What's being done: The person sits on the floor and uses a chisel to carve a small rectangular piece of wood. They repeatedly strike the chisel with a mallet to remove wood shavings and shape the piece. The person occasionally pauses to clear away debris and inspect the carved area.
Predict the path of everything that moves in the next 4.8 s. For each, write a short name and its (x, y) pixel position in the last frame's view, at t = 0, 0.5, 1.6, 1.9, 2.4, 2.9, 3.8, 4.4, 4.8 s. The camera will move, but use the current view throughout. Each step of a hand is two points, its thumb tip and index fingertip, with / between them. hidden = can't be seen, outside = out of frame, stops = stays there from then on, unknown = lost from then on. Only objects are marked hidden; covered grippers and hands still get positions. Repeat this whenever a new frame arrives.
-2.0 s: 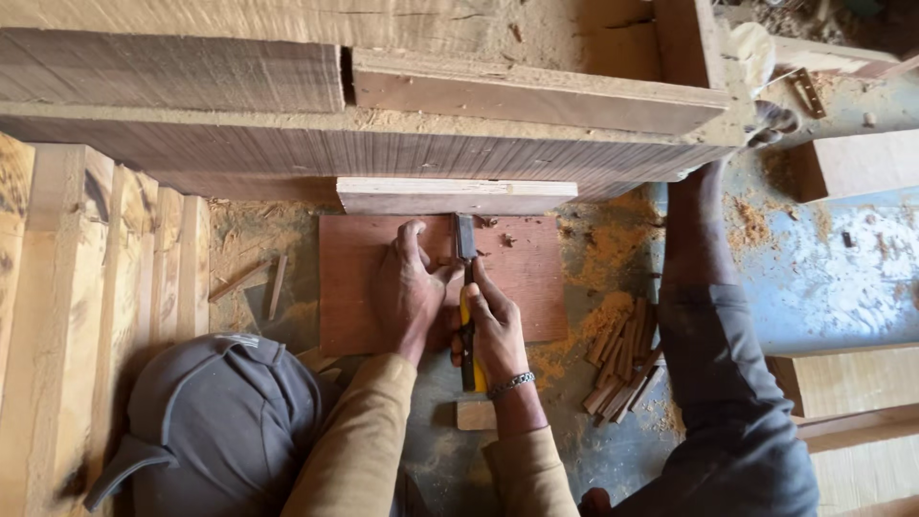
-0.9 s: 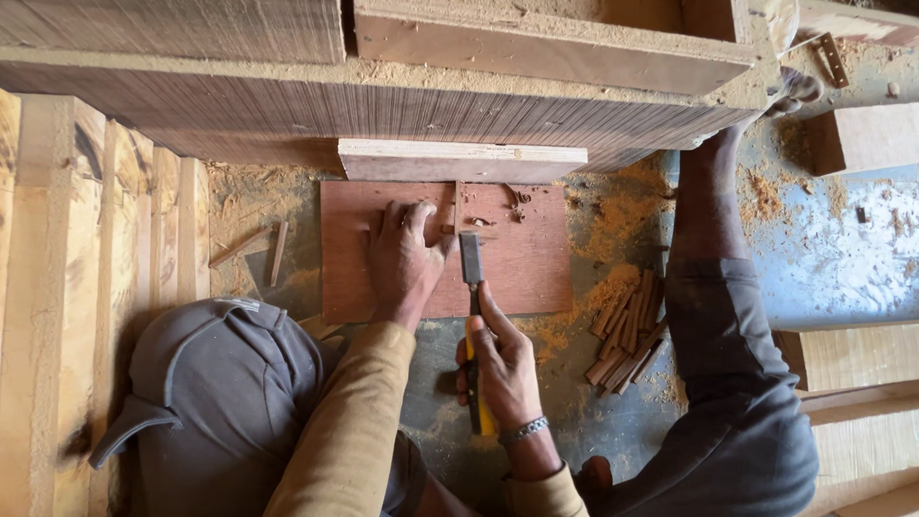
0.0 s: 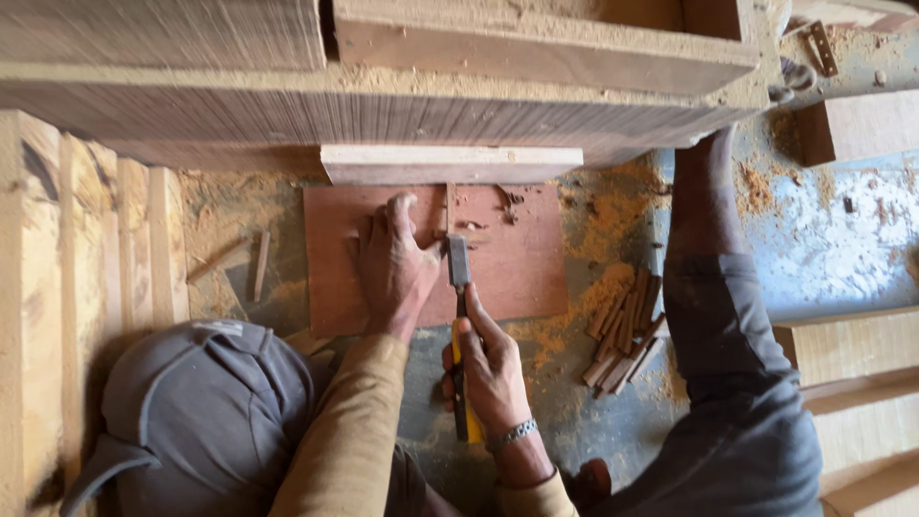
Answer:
chisel with yellow and black handle: (462, 336) (461, 283) (457, 312) (459, 308) (462, 318) (502, 296) (477, 345) (469, 341) (463, 330)
left hand: (449, 237)/(410, 199) (451, 241)/(414, 204) (444, 236)/(407, 197) (442, 236)/(409, 198) (448, 239)/(414, 206) (439, 234)/(432, 223) (451, 246)/(420, 207) (452, 244)/(415, 195) (454, 238)/(412, 194)
right hand: (462, 323)/(472, 285) (461, 266)/(465, 231) (457, 296)/(463, 256) (457, 287)/(461, 247) (459, 302)/(464, 265) (503, 287)/(514, 246) (479, 333)/(482, 293) (465, 328)/(476, 288) (457, 321)/(473, 282)

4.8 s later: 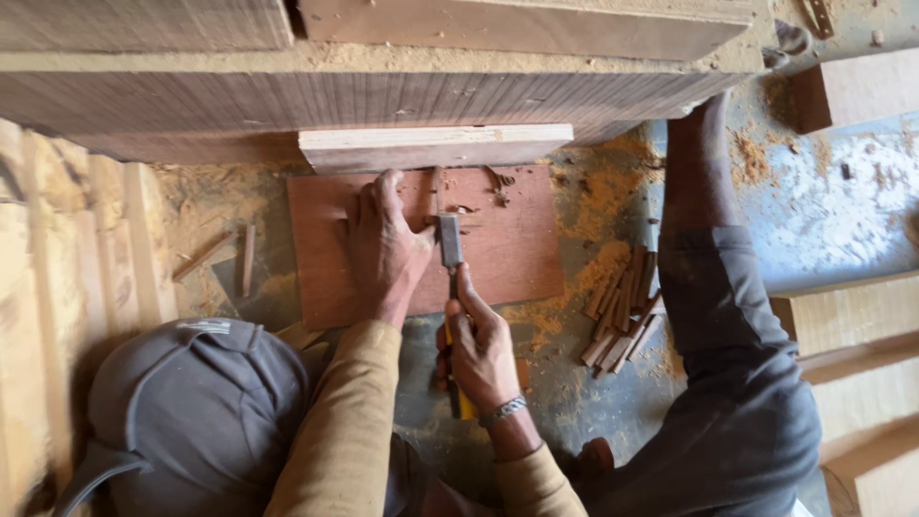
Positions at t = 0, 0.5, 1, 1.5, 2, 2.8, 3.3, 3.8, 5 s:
chisel with yellow and black handle: (455, 314) (455, 313) (445, 285) (448, 271) (451, 286) (508, 296) (457, 307) (445, 278) (452, 259)
thin wooden strip: (438, 195) (441, 193) (431, 174) (436, 171) (438, 180) (431, 196) (437, 192) (434, 174) hidden
left hand: (445, 222)/(398, 176) (440, 223)/(398, 175) (433, 224)/(396, 178) (440, 223)/(395, 176) (443, 217)/(394, 169) (445, 219)/(430, 207) (444, 221)/(400, 166) stops
right hand: (449, 306)/(465, 265) (449, 297)/(459, 254) (443, 278)/(454, 239) (446, 260)/(451, 227) (446, 264)/(452, 224) (521, 292)/(538, 250) (451, 298)/(462, 252) (440, 262)/(451, 225) (448, 244)/(457, 208)

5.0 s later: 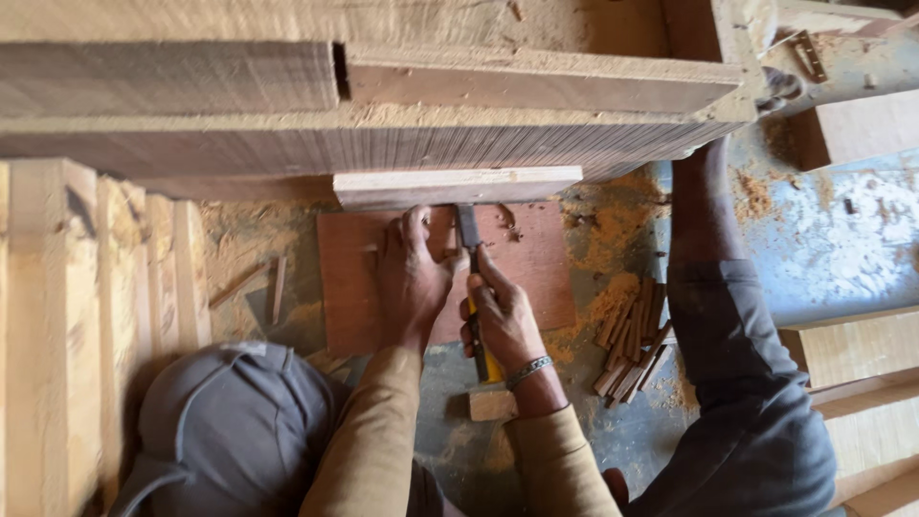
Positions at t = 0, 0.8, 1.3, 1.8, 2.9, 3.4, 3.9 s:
chisel with yellow and black handle: (475, 292) (469, 293) (473, 315) (465, 294) (527, 322) (485, 350) (471, 337)
left hand: (463, 255)/(426, 209) (461, 255)/(429, 212) (453, 261)/(422, 213) (449, 258)/(419, 212) (471, 264)/(440, 246) (460, 256)/(429, 223) (462, 249)/(427, 214)
right hand: (472, 278)/(479, 244) (469, 277)/(471, 246) (470, 301)/(471, 264) (463, 276)/(465, 246) (531, 314)/(540, 272) (480, 347)/(490, 303) (467, 328)/(480, 286)

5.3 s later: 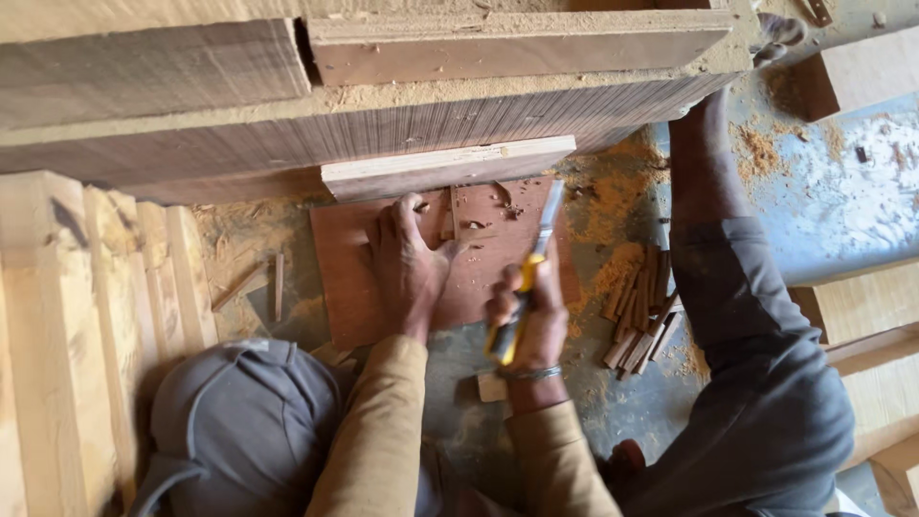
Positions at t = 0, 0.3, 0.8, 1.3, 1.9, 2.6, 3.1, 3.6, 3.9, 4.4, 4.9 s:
chisel with yellow and black handle: (530, 270) (568, 311) (577, 339) (548, 344) (790, 339) (813, 322) (764, 319) (707, 318) (688, 321) (582, 321) (530, 311)
thin wooden strip: (455, 213) (444, 211) (415, 219) (405, 240) (228, 253) stops
thin wooden strip: hidden hidden hidden hidden hidden hidden (562, 276) (432, 223) (460, 215) (467, 215) (469, 219)
left hand: (467, 239)/(415, 195) (455, 238)/(438, 208) (405, 203)/(408, 184) (397, 237)/(418, 215) (460, 292)/(463, 280) (595, 296)/(624, 279) (525, 283)/(523, 265) (396, 227)/(408, 223) (468, 233)/(468, 234) (480, 243)/(449, 214) (474, 250)/(448, 211)
right hand: (549, 263)/(542, 231) (573, 308)/(588, 263) (582, 334)/(588, 283) (552, 339)/(554, 286) (811, 340)/(825, 291) (814, 341)/(833, 289) (763, 334)/(782, 275) (702, 336)/(723, 279) (681, 337)/(703, 281) (572, 338)/(590, 274) (517, 325)/(537, 267)

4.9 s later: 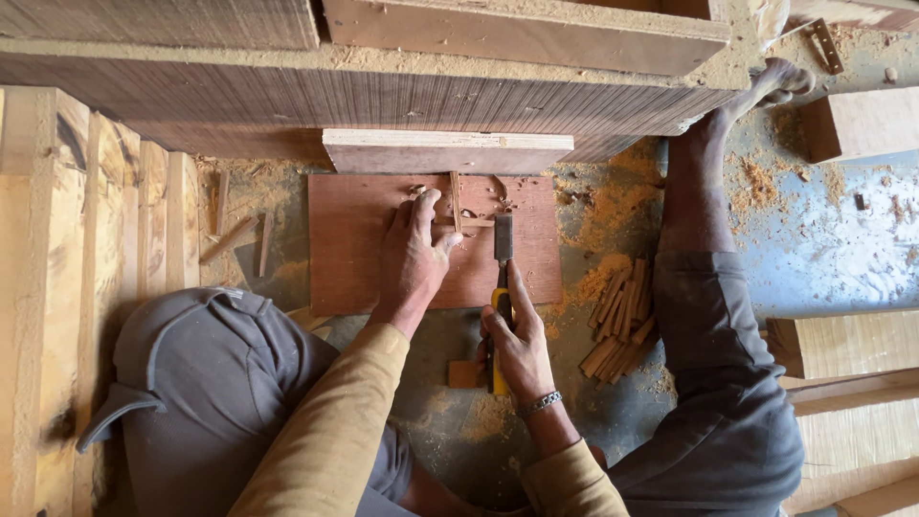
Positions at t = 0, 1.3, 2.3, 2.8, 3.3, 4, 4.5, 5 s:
chisel with yellow and black handle: (501, 302) (500, 302) (440, 311) (440, 293) (444, 289) (444, 265) (443, 265) (464, 297)
thin wooden strip: (455, 203) (444, 200) (440, 200) (442, 190) (441, 188) (438, 169) (444, 175) (440, 208)
left hand: (457, 235)/(434, 191) (448, 233)/(417, 205) (439, 224)/(397, 186) (435, 225)/(399, 183) (422, 227)/(397, 183) (440, 221)/(391, 175) (433, 225)/(389, 184) (453, 233)/(387, 181)
right hand: (486, 313)/(515, 260) (487, 310)/(513, 258) (433, 302)/(455, 263) (438, 290)/(458, 252) (445, 293)/(457, 259) (446, 261)/(456, 228) (443, 263)/(447, 229) (465, 294)/(481, 251)

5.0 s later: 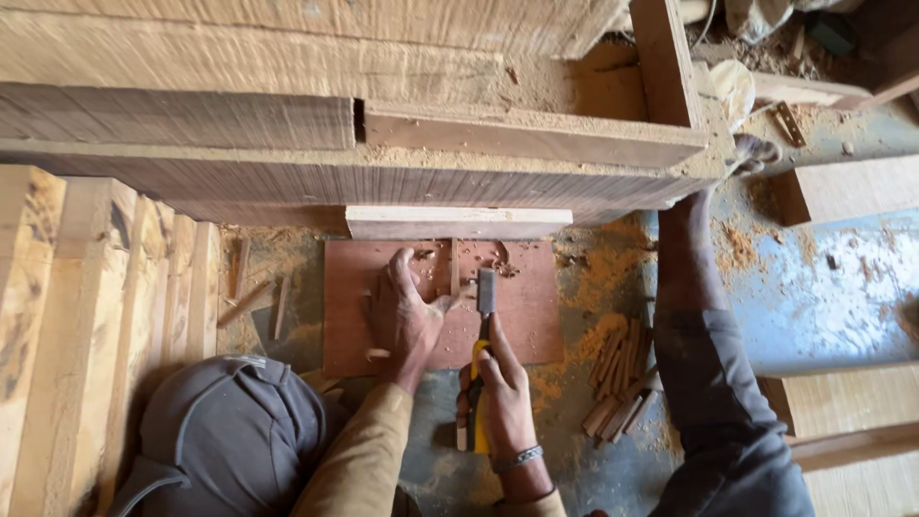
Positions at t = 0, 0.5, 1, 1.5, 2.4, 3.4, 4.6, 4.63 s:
chisel with yellow and black handle: (482, 355) (480, 391) (469, 375) (466, 348) (469, 324) (523, 356) (468, 377) (467, 371)
left hand: (467, 291)/(407, 245) (455, 298)/(419, 250) (459, 294)/(417, 251) (457, 293)/(419, 252) (465, 291)/(417, 249) (463, 303)/(436, 281) (466, 288)/(429, 254) (466, 288)/(430, 254)
right hand: (484, 353)/(496, 310) (479, 396)/(487, 348) (469, 371)/(479, 334) (465, 342)/(475, 305) (471, 322)/(478, 289) (529, 350)/(533, 313) (467, 369)/(481, 331) (468, 360)/(482, 322)

